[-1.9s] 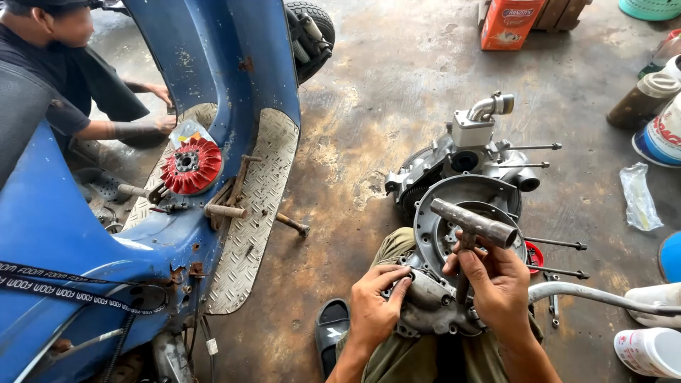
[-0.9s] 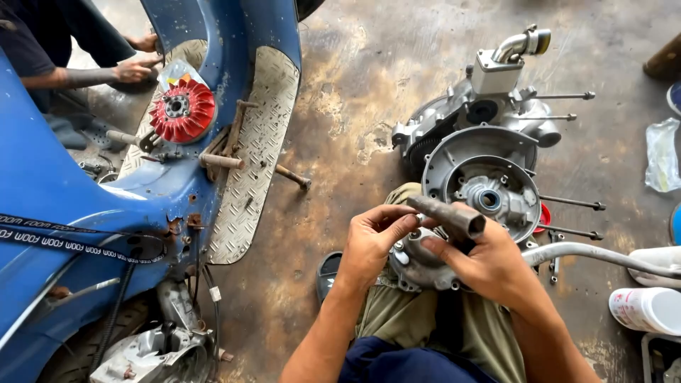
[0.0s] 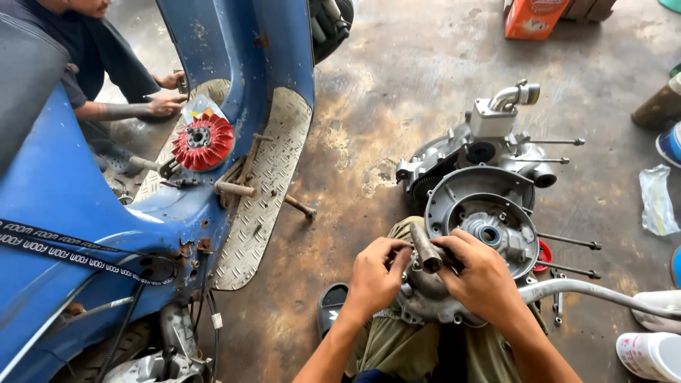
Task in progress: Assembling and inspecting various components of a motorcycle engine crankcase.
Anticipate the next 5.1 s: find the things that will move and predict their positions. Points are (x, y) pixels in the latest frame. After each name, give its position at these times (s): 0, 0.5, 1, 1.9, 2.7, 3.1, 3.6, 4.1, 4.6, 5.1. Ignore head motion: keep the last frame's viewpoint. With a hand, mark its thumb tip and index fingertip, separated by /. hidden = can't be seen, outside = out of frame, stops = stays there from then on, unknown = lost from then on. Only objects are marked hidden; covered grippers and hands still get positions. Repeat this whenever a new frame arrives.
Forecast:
T-handle socket wrench: (425, 248) (433, 241) (433, 249) (433, 250) (435, 249) (438, 247) (437, 240) (438, 243) (439, 245) (439, 249)
left hand: (406, 254)/(408, 249) (408, 268)/(413, 257) (406, 266)/(411, 258) (408, 268)/(409, 260) (408, 268)/(408, 259) (407, 269)/(409, 257) (406, 262)/(411, 255) (405, 263)/(409, 256) (405, 270)/(409, 262) (409, 272)/(410, 263)
right hand: (441, 269)/(433, 243) (446, 265)/(443, 246) (442, 272)/(442, 252) (441, 273)/(443, 255) (443, 273)/(446, 254) (445, 270)/(446, 252) (443, 262)/(443, 248) (444, 267)/(447, 249) (447, 271)/(449, 253) (449, 276)/(450, 258)

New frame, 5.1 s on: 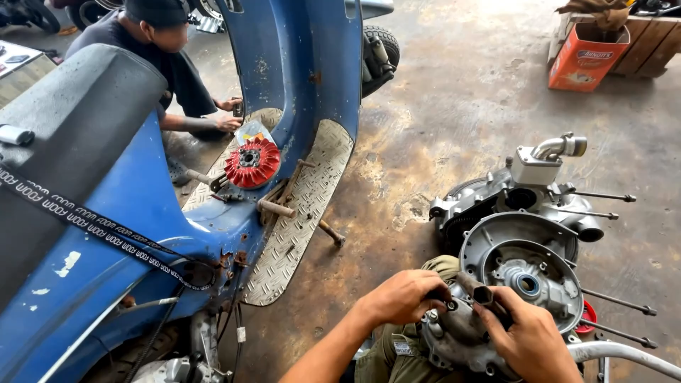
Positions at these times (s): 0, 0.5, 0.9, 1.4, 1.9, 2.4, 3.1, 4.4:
left hand: (443, 307)/(444, 298) (441, 310)/(444, 299) (443, 309)/(450, 305) (441, 305)/(437, 305) (440, 305)/(441, 305) (441, 313)/(448, 304) (441, 310)/(446, 291) (463, 300)/(464, 289)
right hand: (484, 318)/(486, 299) (482, 316)/(485, 299) (480, 316)/(483, 297) (482, 316)/(484, 298) (482, 319)/(483, 298) (479, 317)/(482, 298) (481, 319)/(482, 299) (473, 308)/(476, 295)

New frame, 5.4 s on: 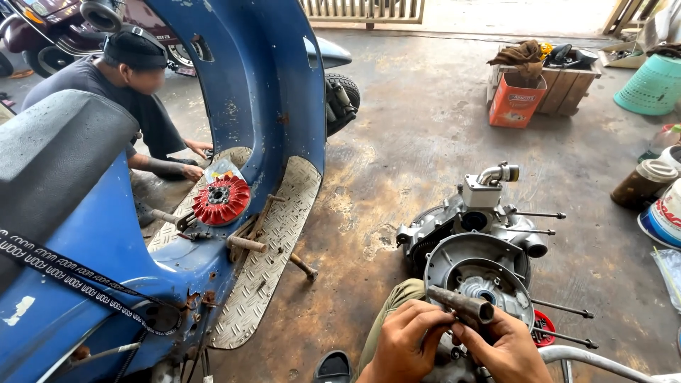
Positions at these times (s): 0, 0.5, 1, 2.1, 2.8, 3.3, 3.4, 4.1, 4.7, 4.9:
T-handle socket wrench: (461, 304) (464, 304) (473, 305) (459, 294) (372, 297) (385, 294) (387, 297) (383, 284) (338, 284) (338, 297)
small silver bolt: hidden hidden hidden hidden (354, 319) hidden hidden hidden (442, 315) (466, 305)
left hand: (447, 326)/(450, 317) (449, 325)/(454, 317) (455, 324)/(458, 314) (427, 313)/(426, 303) (354, 327)/(353, 312) (370, 352)/(377, 342) (372, 357)/(380, 343) (369, 306)/(381, 292) (339, 287)/(337, 291) (331, 300)/(333, 304)
right hand: (460, 335)/(458, 321) (469, 337)/(464, 326) (474, 336)/(468, 315) (459, 327)/(454, 310) (375, 329)/(374, 300) (388, 357)/(372, 341) (394, 361)/(375, 343) (379, 347)/(375, 333) (443, 328)/(440, 315) (465, 317)/(464, 303)

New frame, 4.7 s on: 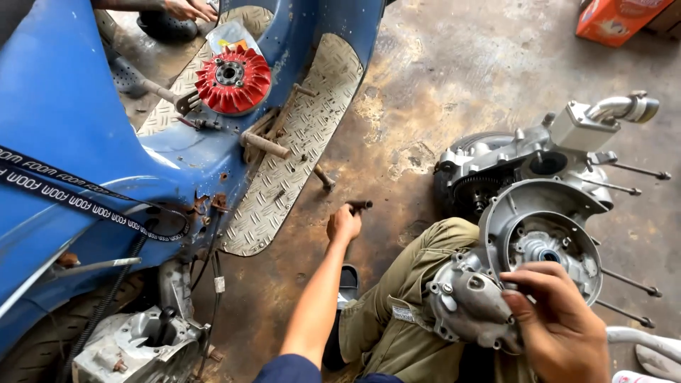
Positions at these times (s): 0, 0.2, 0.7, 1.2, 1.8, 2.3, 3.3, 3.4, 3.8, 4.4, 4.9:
T-handle socket wrench: (358, 206) (352, 218) (345, 227) (356, 228) (339, 221) stops
crankcase half with kick-start lever: (527, 266) (527, 266) (527, 266) (527, 266) (527, 266) (531, 253) (541, 252) (555, 255) (567, 263) (555, 263) (552, 255)
small silver bolt: (509, 285) (536, 277) (554, 273) (579, 278) (655, 311) (651, 292) (617, 295) (631, 306) outside hidden hidden
left hand: (359, 211)/(356, 214) (345, 220)/(347, 224) (343, 224)/(341, 227) (357, 217)/(350, 212) (440, 210)/(447, 203) (563, 294)/(561, 255) (544, 240)/(559, 228) (548, 233)/(570, 218) (594, 281)/(619, 272) (583, 265)/(604, 262) (581, 260)/(604, 256)
right hand: (506, 300)/(505, 284) (531, 290)/(533, 274) (551, 288)/(552, 266) (578, 290)/(575, 270) (651, 320)/(656, 303) (647, 298)/(647, 283) (611, 305)/(616, 292) (619, 317)/(633, 300) outside (542, 294)/(549, 293) (529, 290)/(535, 286)

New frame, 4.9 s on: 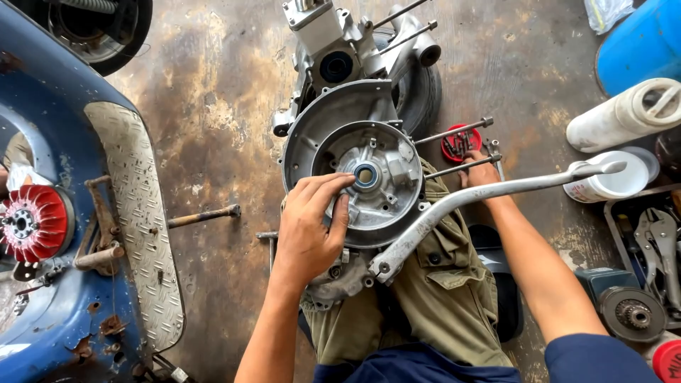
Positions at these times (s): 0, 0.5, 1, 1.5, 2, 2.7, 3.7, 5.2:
T-handle socket wrench: (269, 240) (269, 240) (269, 240) (269, 240) (269, 240) (275, 239) (333, 195) (327, 274)
small red dish of bolts: (461, 144) (463, 176) (462, 178) (463, 180) (455, 196) stops
left hand: (343, 195)/(357, 178) (347, 197)/(359, 177) (344, 197)/(357, 178) (343, 198)/(356, 180) (293, 189)/(310, 175) (282, 253)/(270, 253) (285, 253)/(275, 231) (330, 279)/(337, 260)
right hand: (462, 174)/(465, 166) (474, 202)/(477, 192) (480, 190)/(481, 184) (479, 190)/(484, 182) (485, 195)/(486, 193) (500, 214)/(493, 211) (311, 223)/(308, 178) (309, 310)/(292, 257)

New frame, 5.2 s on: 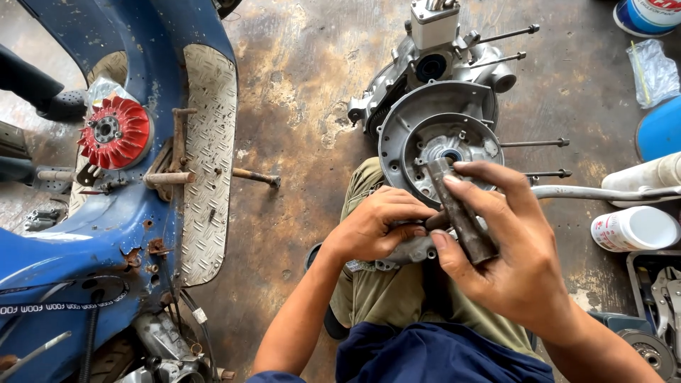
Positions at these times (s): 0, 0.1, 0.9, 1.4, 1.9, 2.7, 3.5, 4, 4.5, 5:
T-handle socket wrench: (460, 212) (464, 208) (454, 218) (453, 217) (447, 225) (443, 227) (441, 220) (452, 205) (508, 198) (498, 197)
left hand: (419, 236)/(434, 218) (417, 235)/(436, 217) (429, 241)/(437, 213) (429, 243)/(424, 229) (428, 237)/(417, 221) (426, 241)/(420, 219) (417, 228)/(426, 220) (429, 238)/(426, 216) (409, 244)/(431, 218) (431, 235)/(429, 222)
right hand: (441, 238)/(451, 182) (436, 238)/(454, 172) (439, 244)/(454, 187) (461, 240)/(451, 188) (439, 241)/(432, 219) (437, 242)/(435, 219) (429, 242)/(434, 222) (438, 220)/(436, 215) (476, 215)/(487, 187) (465, 211)/(473, 196)

